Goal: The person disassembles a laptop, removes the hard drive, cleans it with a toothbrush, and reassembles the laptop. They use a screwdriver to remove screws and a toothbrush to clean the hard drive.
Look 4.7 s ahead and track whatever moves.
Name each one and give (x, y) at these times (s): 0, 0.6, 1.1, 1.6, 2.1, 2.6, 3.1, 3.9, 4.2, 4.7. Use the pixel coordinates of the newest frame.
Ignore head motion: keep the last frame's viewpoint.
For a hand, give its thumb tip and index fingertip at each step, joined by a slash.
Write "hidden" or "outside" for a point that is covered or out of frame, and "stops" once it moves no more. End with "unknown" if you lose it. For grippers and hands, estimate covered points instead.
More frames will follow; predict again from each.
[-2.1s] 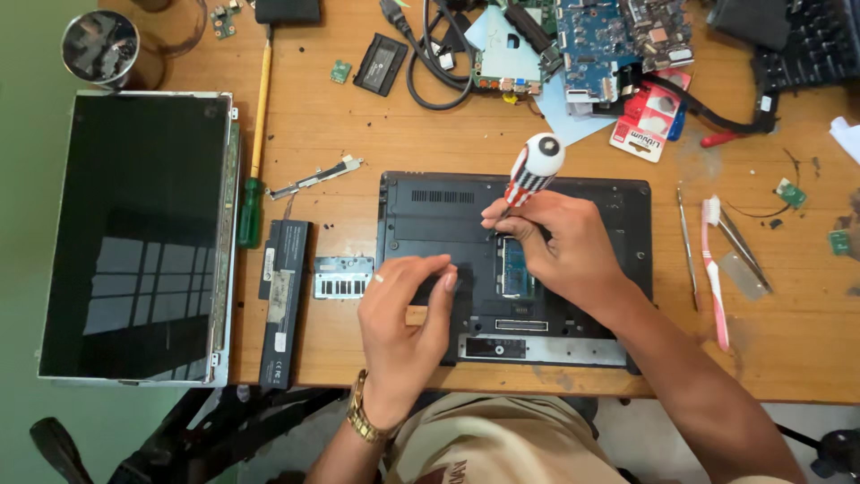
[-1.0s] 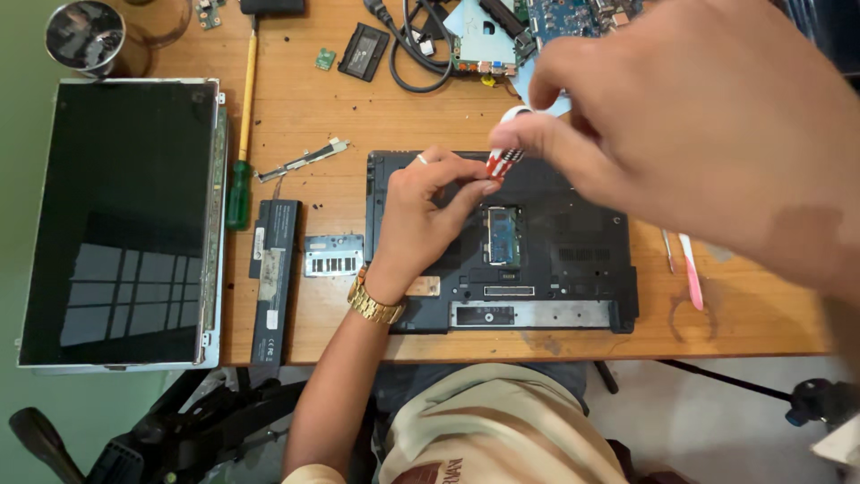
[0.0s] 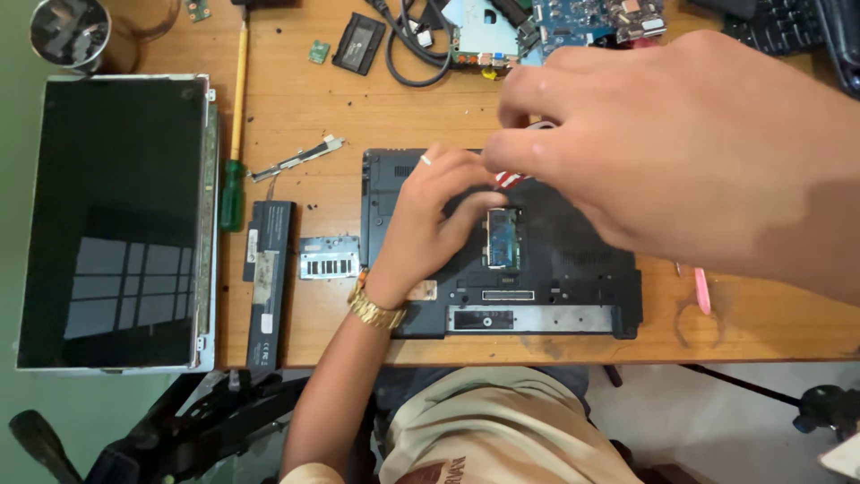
red and white handled screwdriver: (509, 176) (501, 166) (519, 160) (501, 164) (520, 151) (515, 152) (521, 155) (507, 82) (720, 167) (502, 84)
left hand: (499, 202)/(491, 186) (491, 193)/(489, 183) (495, 194)/(492, 179) (501, 198)/(488, 183) (497, 194)/(499, 171) (496, 194)/(496, 178) (502, 193)/(497, 176) (489, 144)/(494, 124) (484, 141)/(494, 122) (487, 139)/(485, 126)
right hand: (551, 184)/(525, 157) (557, 172)/(522, 148) (559, 181)/(570, 130) (561, 178)/(513, 140) (557, 158)/(518, 118) (557, 159)/(515, 112) (545, 176)/(507, 112) (525, 87)/(504, 13) (524, 86)/(506, 12) (521, 86)/(496, 24)

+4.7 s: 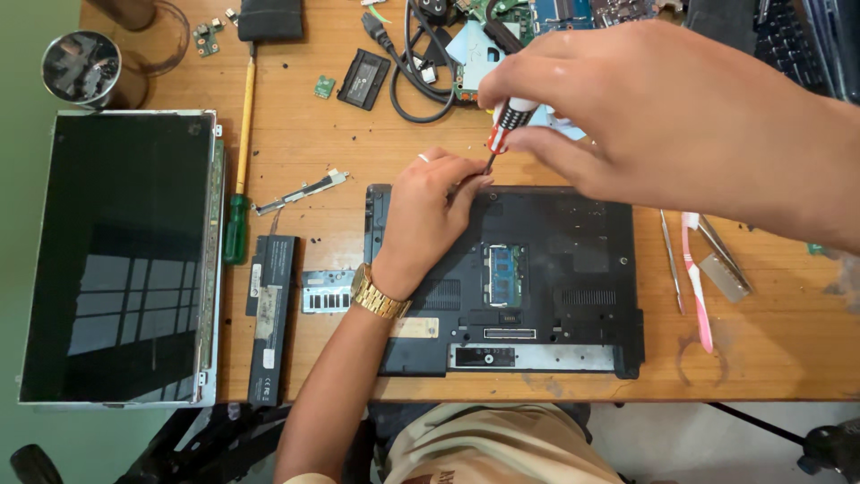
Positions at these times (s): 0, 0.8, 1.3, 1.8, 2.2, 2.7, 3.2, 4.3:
red and white handled screwdriver: (501, 133) (492, 153) (507, 146) (501, 145) (490, 146) (496, 140) (503, 140) hidden
left hand: (488, 180)/(486, 168) (501, 189)/(472, 175) (487, 188)/(487, 156) (492, 178)/(499, 160) (486, 178)/(496, 164) (491, 174)/(477, 159) (495, 176)/(455, 165) (468, 280)/(424, 236)
right hand: (519, 143)/(494, 85) (512, 156)/(502, 117) (535, 141)/(506, 116) (526, 149)/(503, 124) (506, 167)/(482, 124) (496, 167)/(480, 139) (502, 152)/(483, 126) (710, 311)/(706, 299)

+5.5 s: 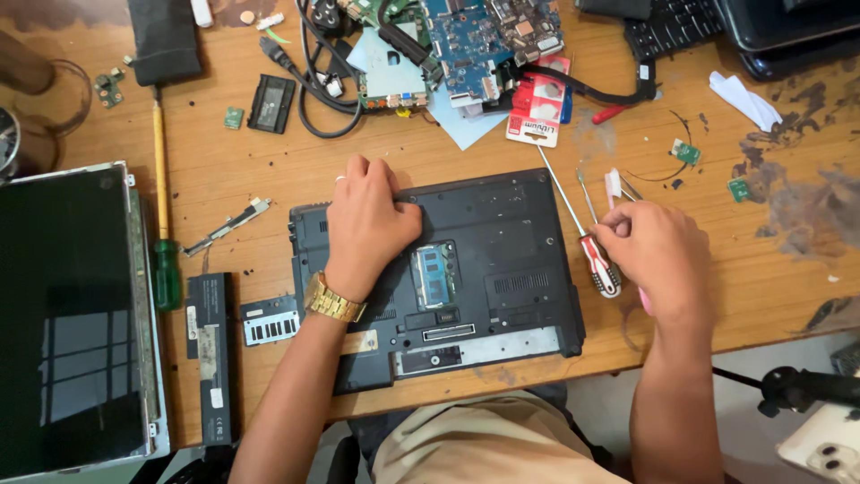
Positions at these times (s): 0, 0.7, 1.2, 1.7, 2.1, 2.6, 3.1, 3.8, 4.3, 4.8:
thin metal pry tool: (591, 206) (505, 263) (454, 233) (405, 216) (452, 214) (449, 215) (446, 240) (448, 239) (450, 236) (455, 233)
black plastic hard drive cover: (324, 229) (324, 229) (324, 229) (324, 229) (324, 229) (324, 229) (324, 229) (324, 229) (291, 232) (347, 216)
left hand: (397, 204)/(388, 193) (372, 262)/(352, 248) (368, 292)/(325, 253) (375, 296)/(324, 251) (381, 292)/(326, 246) (419, 273)/(396, 193) (397, 245)/(398, 196) (406, 236)/(407, 230) (419, 231)/(405, 223) (414, 221)/(397, 218)
right hand: (595, 228)/(608, 226) (516, 215)/(521, 199) (468, 237)/(480, 233) (441, 223)/(439, 222) (436, 217)/(448, 210) (422, 220)/(450, 215) (430, 250)/(452, 236) (426, 248)/(450, 234) (426, 249)/(449, 242) (427, 241)/(448, 236)

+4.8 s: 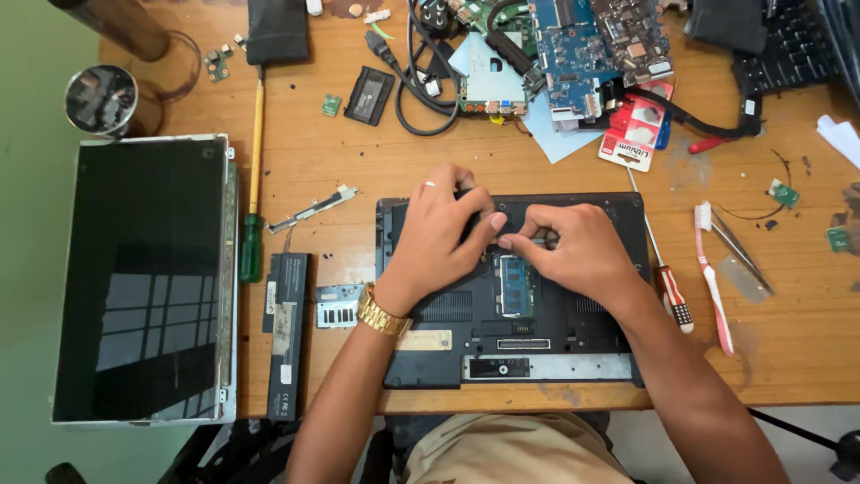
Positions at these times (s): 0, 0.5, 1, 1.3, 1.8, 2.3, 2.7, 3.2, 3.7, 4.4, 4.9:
thin metal pry tool: (542, 239) (550, 227) (510, 252) (558, 251) (568, 237) (581, 254) (592, 269) stops
black plastic hard drive cover: (464, 210) (384, 189) (331, 274) (315, 280) stops
hard drive with green circuit board: hidden (423, 234) (423, 234) (423, 234) (423, 234) (423, 234) (423, 234) (404, 226) (402, 246) (410, 251) (426, 243)
left hand: (506, 222)/(487, 216) (401, 185)/(411, 165) (285, 248)/(278, 232) (271, 258)/(249, 248) (471, 312)/(416, 260) (485, 325)/(421, 258) (487, 319)/(424, 256) (453, 300)/(406, 266) (425, 288)/(391, 263) stops
right hand: (507, 243)/(528, 241) (515, 228)/(534, 227) (533, 262)/(513, 245) (575, 272)/(563, 252) (570, 279)/(570, 256) (515, 272)/(511, 239) (409, 226)/(392, 201) (412, 219)/(404, 205) (396, 220)/(396, 216) (395, 233)/(386, 234) (429, 232)/(401, 234)

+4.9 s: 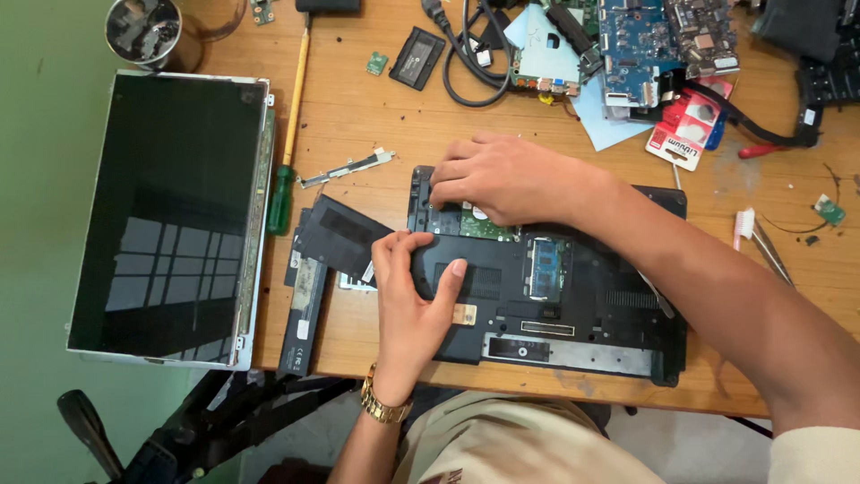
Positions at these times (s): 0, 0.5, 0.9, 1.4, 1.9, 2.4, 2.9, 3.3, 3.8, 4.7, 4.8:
hard drive with green circuit board: (473, 215) (477, 225) (476, 217) (426, 206) (471, 269) (507, 287) (514, 287) (513, 283) (507, 279) (524, 281) (528, 279)
left hand: (460, 265)/(428, 237) (462, 265)/(430, 238) (458, 264)/(430, 240) (445, 262)/(412, 227) (466, 272)/(447, 245) (502, 300)/(493, 274) (507, 302)/(495, 273) (507, 303)/(495, 274) (500, 296)/(495, 265) (511, 298)/(511, 268) (513, 296)/(515, 267)
right hand: (472, 206)/(443, 205) (441, 218)/(435, 205) (447, 215)/(437, 210) (401, 159)/(389, 154) (506, 244)/(498, 189) (550, 309)/(537, 280) (575, 278)/(567, 263) (570, 276)/(563, 264) (573, 287)/(566, 275) (576, 279)/(568, 265) (584, 293)/(575, 280)

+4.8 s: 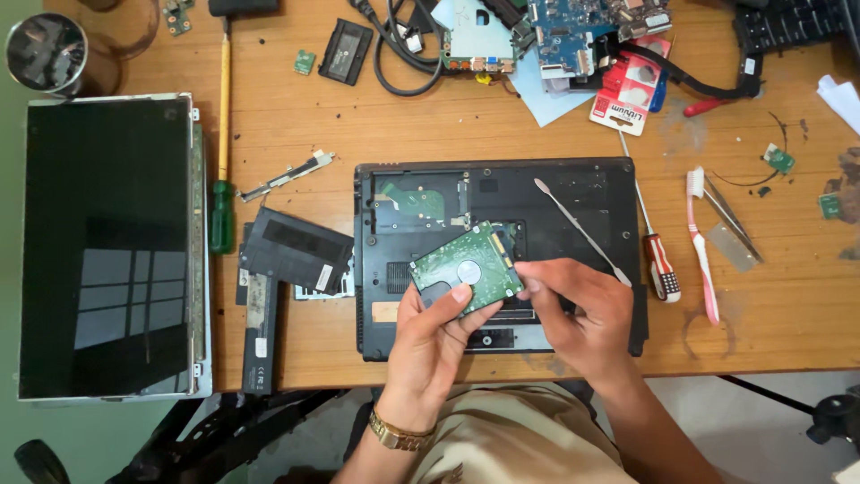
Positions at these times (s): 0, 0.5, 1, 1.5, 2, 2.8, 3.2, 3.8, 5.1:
hard drive with green circuit board: (464, 273) (455, 275) (469, 282) (452, 267) (450, 270) (445, 265) (440, 266) (452, 269) (446, 264)
pink and white toothbrush: (699, 243) (699, 243) (699, 243) (699, 243) (699, 243) (518, 304) (518, 295) (523, 299) (495, 325)
left hand: (463, 288)/(465, 256) (466, 289)/(444, 284) (481, 295)/(451, 306) (459, 283)/(443, 256) (449, 281)/(435, 243) (449, 274)/(433, 242) stops
right hand: (534, 276)/(522, 264) (515, 328)/(515, 287) (500, 325)/(519, 252) (494, 335)/(505, 265) (613, 290)/(612, 277) (535, 345)/(529, 299) (530, 327)/(520, 282) (530, 328)/(519, 282) (511, 346)/(493, 308)

